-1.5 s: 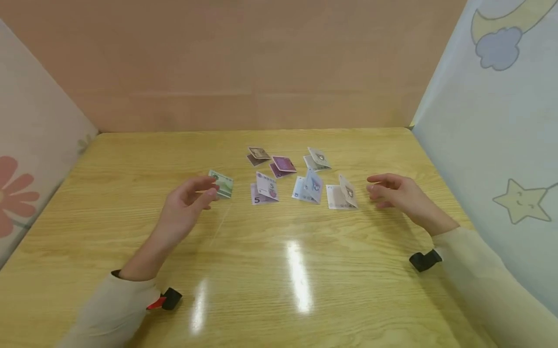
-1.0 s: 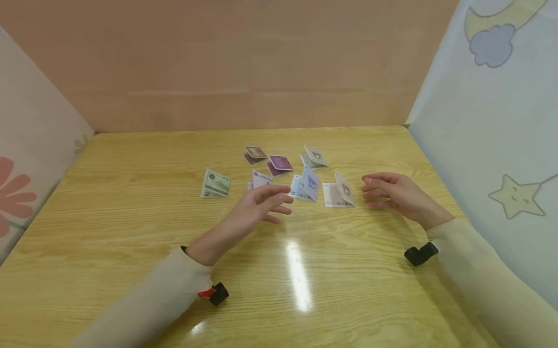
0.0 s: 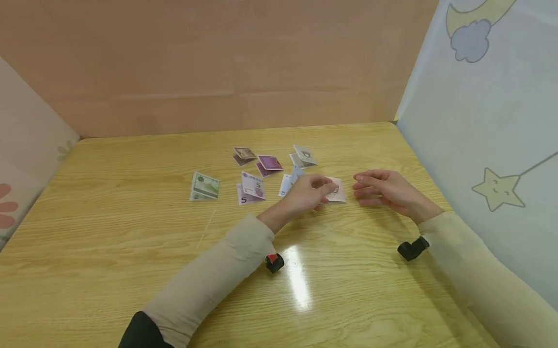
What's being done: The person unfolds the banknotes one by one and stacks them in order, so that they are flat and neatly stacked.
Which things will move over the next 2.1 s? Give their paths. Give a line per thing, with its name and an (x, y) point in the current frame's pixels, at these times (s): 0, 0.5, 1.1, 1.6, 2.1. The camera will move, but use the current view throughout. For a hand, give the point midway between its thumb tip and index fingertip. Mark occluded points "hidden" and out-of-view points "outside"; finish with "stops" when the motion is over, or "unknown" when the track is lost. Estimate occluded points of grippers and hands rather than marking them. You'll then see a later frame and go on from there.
left hand: (341, 185) (336, 200) (335, 208) stops
right hand: (363, 179) (360, 178) (350, 178) stops

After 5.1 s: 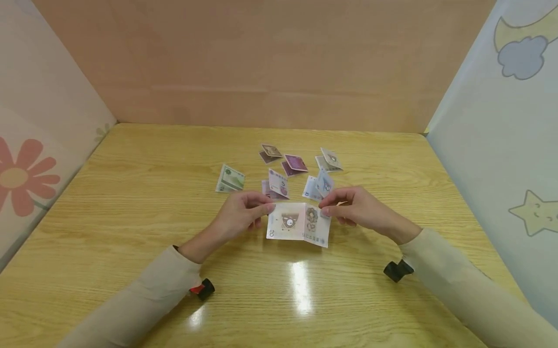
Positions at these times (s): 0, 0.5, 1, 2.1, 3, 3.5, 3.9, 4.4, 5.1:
left hand: (278, 209) (273, 218) (273, 225) (273, 224) (274, 225) (285, 217) (324, 204) (335, 186) (318, 197)
right hand: (327, 211) (326, 219) (322, 222) (322, 224) (324, 224) (338, 212) (343, 204) (350, 199) (341, 188)

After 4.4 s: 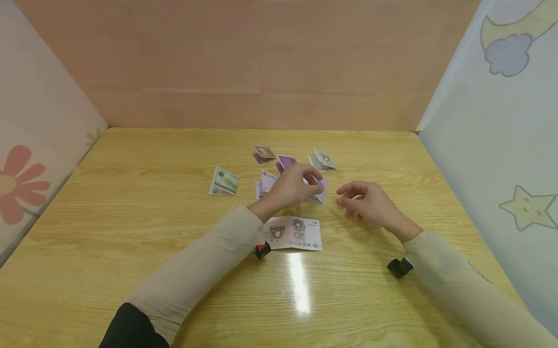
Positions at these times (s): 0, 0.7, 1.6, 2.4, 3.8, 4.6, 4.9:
blue 10 banknote: (318, 190) (314, 190) (314, 191) (317, 189) (308, 198) (298, 207) (297, 207)
left hand: (328, 186) (311, 197) (310, 198) (310, 193) (300, 186) (288, 194) (279, 194)
right hand: (343, 198) (335, 188) (331, 185) (336, 182) (331, 188) (313, 185) (319, 189)

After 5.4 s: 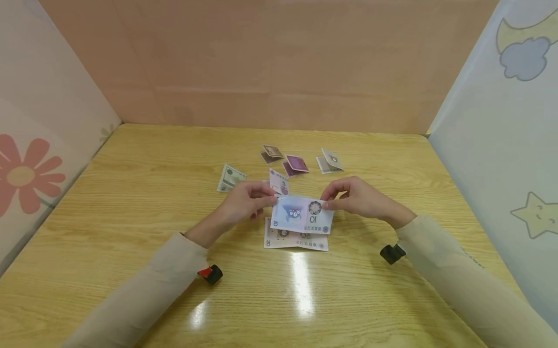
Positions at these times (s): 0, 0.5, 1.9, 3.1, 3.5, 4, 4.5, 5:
blue 10 banknote: (303, 215) (297, 224) (296, 234) stops
left hand: (280, 201) (270, 212) (273, 223) (293, 186) (283, 185) (276, 192) stops
right hand: (329, 206) (325, 214) (321, 224) (325, 211) (322, 204) (311, 189) (296, 181) (289, 184)

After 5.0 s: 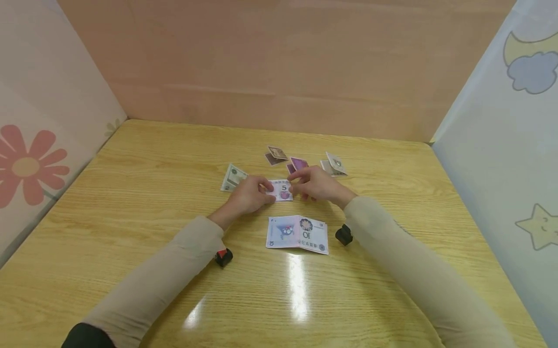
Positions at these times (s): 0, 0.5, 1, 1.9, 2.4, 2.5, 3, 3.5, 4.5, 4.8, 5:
light purple 5 banknote: (280, 190) (280, 191) (280, 190) (281, 191) (283, 188) (284, 188) (287, 186) (289, 190) (292, 197) (292, 193) (296, 194)
left hand: (278, 197) (277, 197) (277, 197) (277, 199) (277, 196) (276, 192) (275, 179) (279, 180) (283, 185) (277, 181) (276, 181)
right hand: (293, 186) (292, 186) (293, 186) (295, 182) (299, 180) (300, 179) (304, 176) (307, 181) (308, 177) (316, 176) (322, 183)

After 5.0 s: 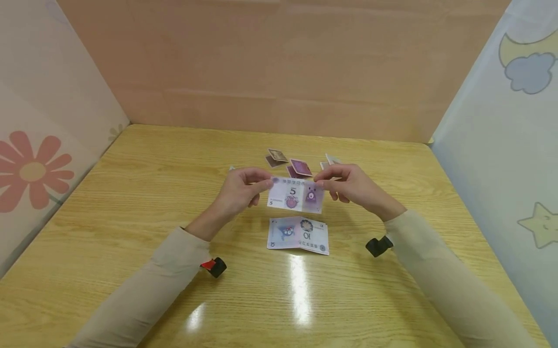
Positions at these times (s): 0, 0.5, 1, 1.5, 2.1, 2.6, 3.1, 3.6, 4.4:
light purple 5 banknote: (296, 195) (300, 202) (299, 218) (299, 233) stops
left hand: (276, 182) (275, 190) (276, 206) (277, 223) (276, 226) (275, 226) (275, 221) (272, 201) (238, 181)
right hand: (322, 184) (331, 192) (329, 209) (325, 224) (322, 229) (323, 230) (325, 220) (324, 202) (307, 190)

